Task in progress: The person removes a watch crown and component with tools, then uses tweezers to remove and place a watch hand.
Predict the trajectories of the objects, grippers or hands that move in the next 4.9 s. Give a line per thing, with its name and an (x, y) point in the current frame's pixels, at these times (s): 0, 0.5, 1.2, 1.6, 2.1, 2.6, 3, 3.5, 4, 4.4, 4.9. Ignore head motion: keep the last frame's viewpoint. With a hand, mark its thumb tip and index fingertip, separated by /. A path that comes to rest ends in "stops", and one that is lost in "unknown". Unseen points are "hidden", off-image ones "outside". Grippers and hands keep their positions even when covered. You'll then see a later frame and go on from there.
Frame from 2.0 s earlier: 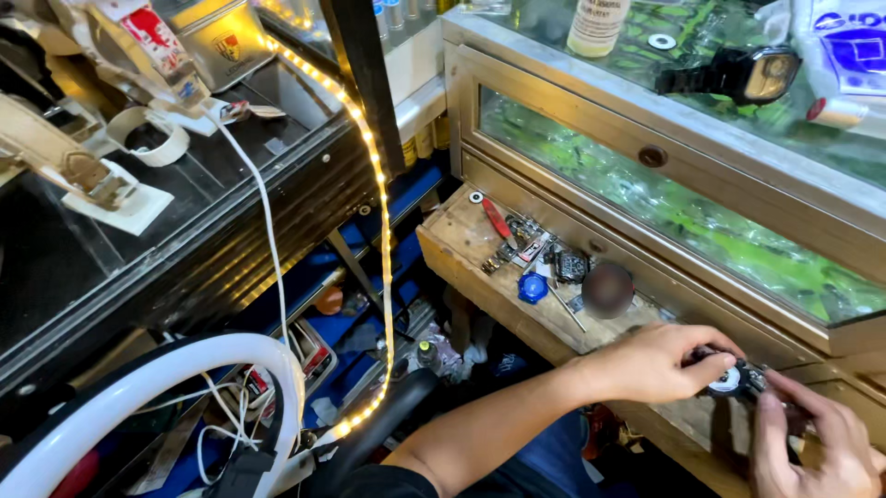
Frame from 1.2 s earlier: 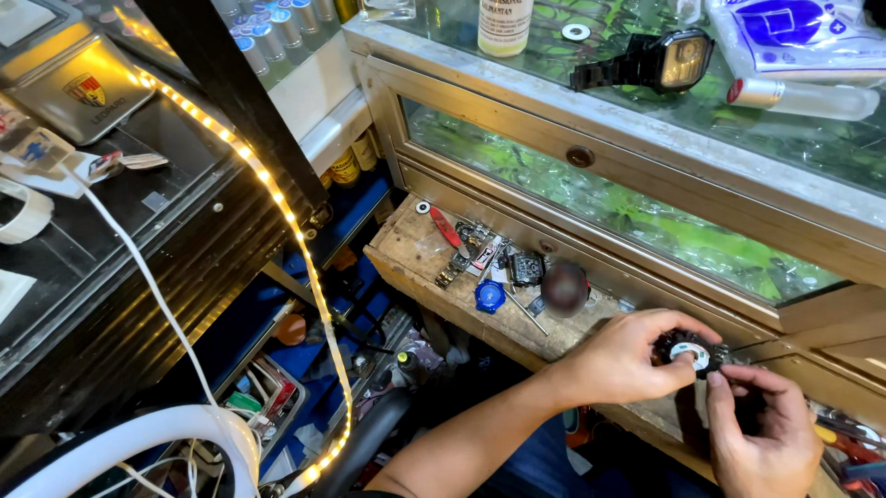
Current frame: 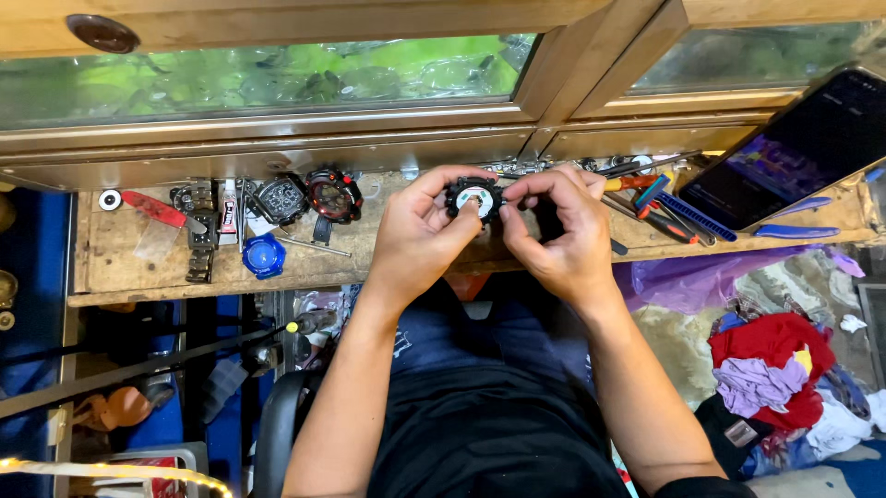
left hand: (479, 204)/(490, 171) (481, 204)/(494, 173) (489, 211)/(500, 184) (490, 214)/(501, 187) (489, 209)/(496, 183) (488, 211)/(497, 183) (494, 213)/(500, 186) (492, 210)/(501, 181) (484, 207)/(491, 181) (492, 215)/(501, 187) (492, 215)/(500, 188)
right hand: (504, 206)/(510, 195) (503, 205)/(512, 193) (504, 218)/(512, 205) (506, 218)/(518, 210) (508, 213)/(518, 206) (504, 212)/(510, 203) (512, 214)/(522, 208) (516, 211)/(519, 205) (504, 209)/(510, 199) (508, 216)/(517, 211) (513, 220)/(521, 216)

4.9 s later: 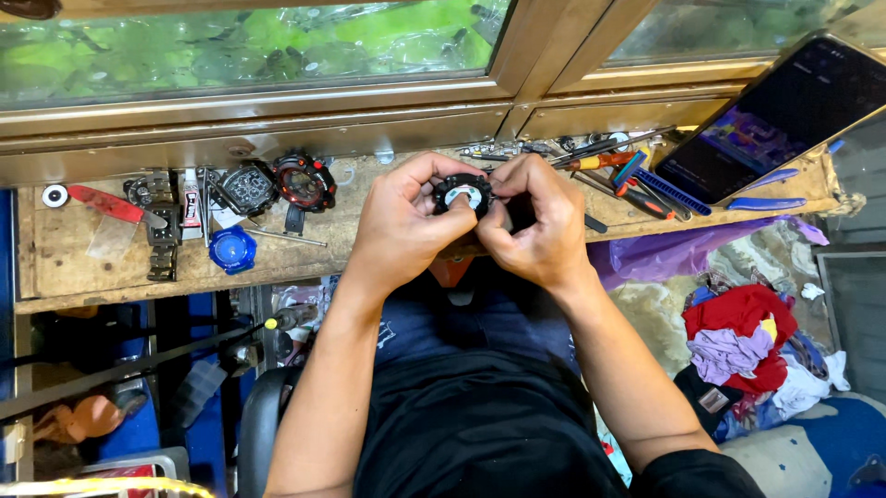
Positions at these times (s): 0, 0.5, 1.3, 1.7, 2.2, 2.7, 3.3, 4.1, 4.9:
round black watch module with white centre: (462, 195) (436, 179) (422, 188) (427, 194) (429, 200) (424, 198) (428, 199) stops
black tweezers: (591, 221) (591, 221) (544, 192) (547, 195) (553, 197) hidden hidden hidden (589, 196)
thin precision tool with brass-coloured end: hidden (488, 155) (488, 155) (488, 155) (488, 155) (488, 155) (479, 152) (477, 164) (461, 179)
left hand: (472, 197)/(479, 169) (440, 183)/(451, 146) (437, 216)/(416, 148) (441, 221)/(426, 156) stops
right hand: (493, 201)/(501, 197) (512, 178)/(513, 173) (519, 197)/(522, 183) (536, 198)/(542, 190) (531, 198)/(531, 180) (509, 171)/(499, 165) (490, 153)/(489, 154) (491, 165)/(479, 153) (476, 184)/(470, 176)

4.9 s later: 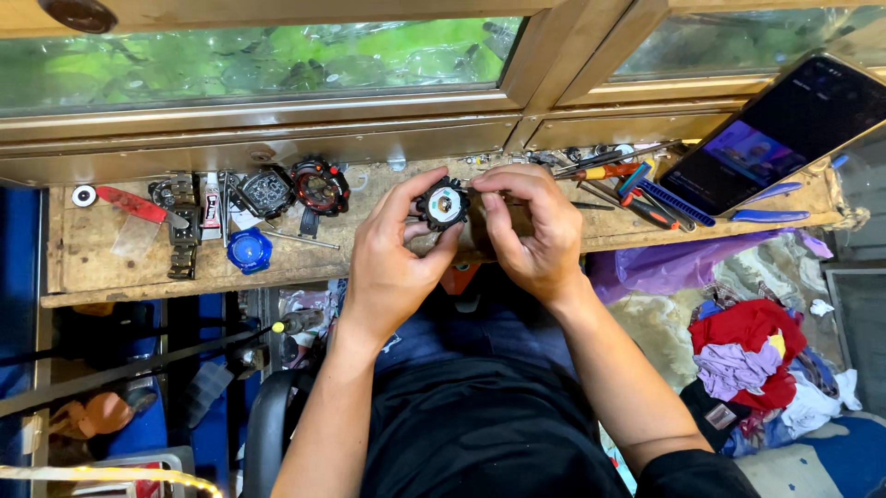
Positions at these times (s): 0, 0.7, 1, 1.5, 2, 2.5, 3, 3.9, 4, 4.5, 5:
thin precision tool with brass-coloured end: (473, 187) (494, 172) (475, 188) (487, 177) (498, 174) stops
right hand: (487, 192)/(483, 185) (504, 172)/(491, 169) (490, 189)/(484, 183) (499, 175)/(489, 173) (501, 173)/(488, 172) (506, 168)/(490, 166) (508, 165)/(492, 166) (505, 178)/(489, 175) (507, 172)/(490, 173) (512, 165)/(495, 166) (511, 164)/(495, 164)

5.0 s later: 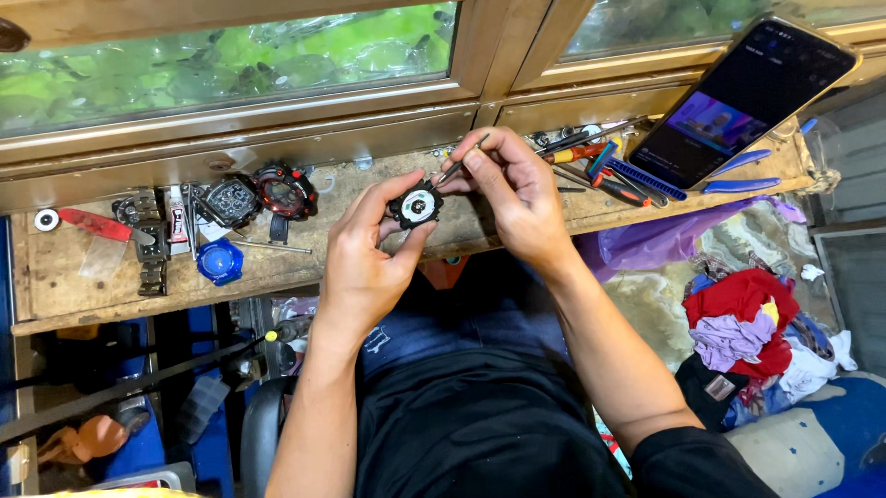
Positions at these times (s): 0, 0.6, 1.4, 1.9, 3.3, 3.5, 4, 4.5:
round black watch module with white centre: (417, 206) (407, 195) (403, 194) (400, 195) (393, 183) (393, 184) (400, 188) (404, 184)
thin precision tool with brass-coloured end: (461, 160) (462, 177) (455, 171) (457, 166) (452, 187) stops
left hand: (429, 225)/(418, 171) (429, 216)/(395, 168) (425, 214)/(392, 172) (425, 216)/(389, 172) (417, 201)/(381, 153) (420, 205)/(385, 153) (424, 204)/(382, 163) (425, 205)/(390, 165)
right hand: (472, 153)/(457, 154) (473, 176)/(469, 166) (467, 165)/(456, 159) (468, 160)/(456, 153) (462, 185)/(463, 176) (453, 190)/(456, 181) (464, 192)/(470, 185) (461, 183)/(466, 177)

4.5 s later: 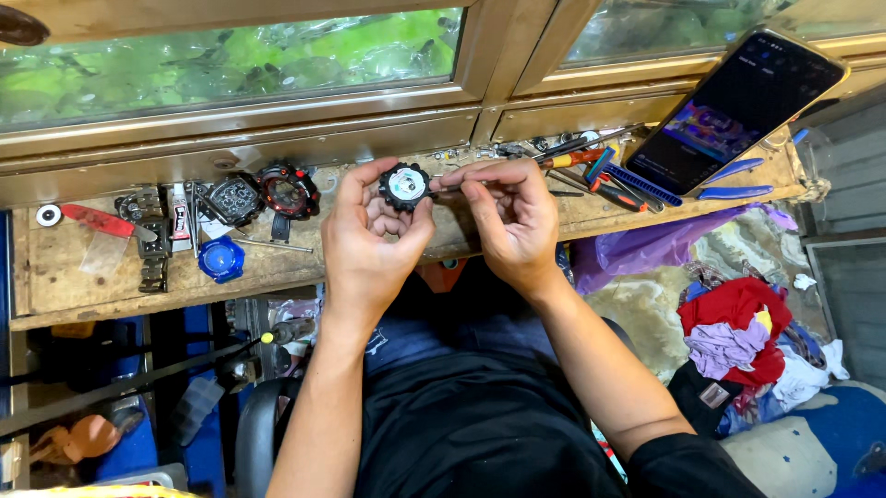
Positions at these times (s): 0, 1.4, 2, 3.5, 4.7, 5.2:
thin precision tool with brass-coloured end: (458, 187) (455, 188) (456, 187) (456, 200) (443, 167) (438, 164)
left hand: (427, 206)/(393, 166) (429, 211)/(392, 167) (427, 211)/(391, 168) (428, 218)/(392, 172) (417, 223)/(413, 165) (438, 214)/(413, 171)
right hand: (463, 184)/(468, 178) (457, 186)/(465, 178) (459, 187)/(464, 180) (455, 204)/(458, 196) (445, 168)/(443, 157) (426, 169)/(421, 157)

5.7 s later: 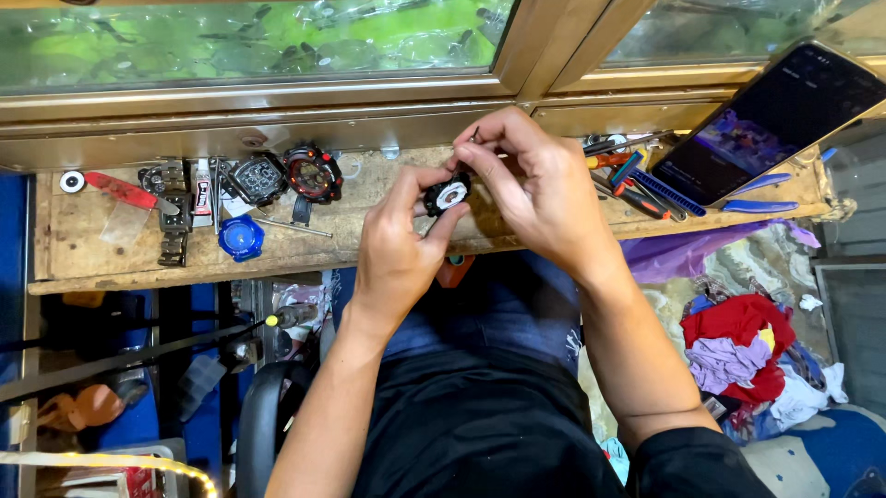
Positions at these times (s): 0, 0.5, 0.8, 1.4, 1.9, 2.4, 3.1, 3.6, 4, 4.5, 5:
thin precision tool with brass-coloured end: (467, 149) (465, 168) (464, 159) (466, 147) (469, 148) (473, 156) (471, 156) (469, 155) (473, 153) (474, 162) (469, 150)
right hand: (456, 149)/(455, 147) (454, 174)/(455, 163) (458, 165)/(454, 156) (458, 157)/(462, 156) (461, 158)/(463, 160) (460, 168)/(466, 161) (460, 174)/(458, 167) (460, 161)/(463, 160) (461, 163)/(462, 160) (463, 169)/(460, 162) (459, 159)/(460, 155)

